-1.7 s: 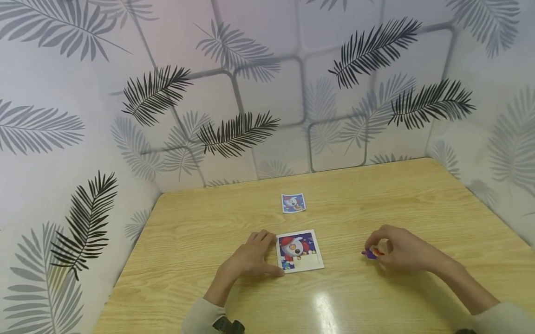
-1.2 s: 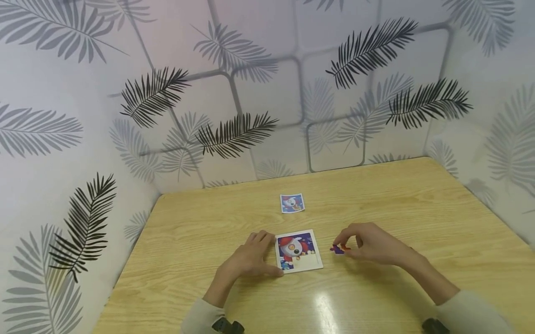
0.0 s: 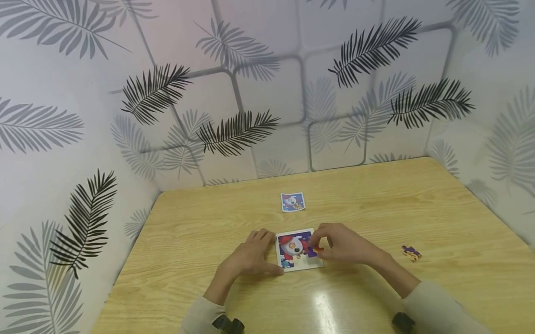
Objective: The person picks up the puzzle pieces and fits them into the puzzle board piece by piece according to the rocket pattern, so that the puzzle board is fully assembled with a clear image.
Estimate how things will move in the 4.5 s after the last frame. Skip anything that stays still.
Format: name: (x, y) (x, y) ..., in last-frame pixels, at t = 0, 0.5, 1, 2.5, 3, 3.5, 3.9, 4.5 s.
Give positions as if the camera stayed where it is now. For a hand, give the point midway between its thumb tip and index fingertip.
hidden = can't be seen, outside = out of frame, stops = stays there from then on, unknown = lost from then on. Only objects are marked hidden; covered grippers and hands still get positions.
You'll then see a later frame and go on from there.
purple and red puzzle piece: (313, 251) (302, 258) stops
right hand: (312, 245) (301, 252) (299, 253) (299, 254) (299, 255) (299, 254) (307, 246) (326, 241)

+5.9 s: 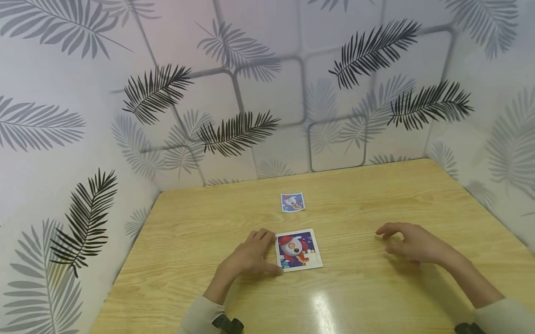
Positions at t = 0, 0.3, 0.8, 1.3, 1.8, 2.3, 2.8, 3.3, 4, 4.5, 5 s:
purple and yellow puzzle piece: (412, 255) (412, 255) (412, 255) (406, 248) (392, 245) (375, 239) (356, 241) (338, 242) (321, 251) (311, 257) (312, 258)
right hand: (372, 235) (380, 236) (398, 247) (393, 242) (381, 243) (368, 234) (350, 236) (334, 237) (320, 245) (312, 251) (310, 253)

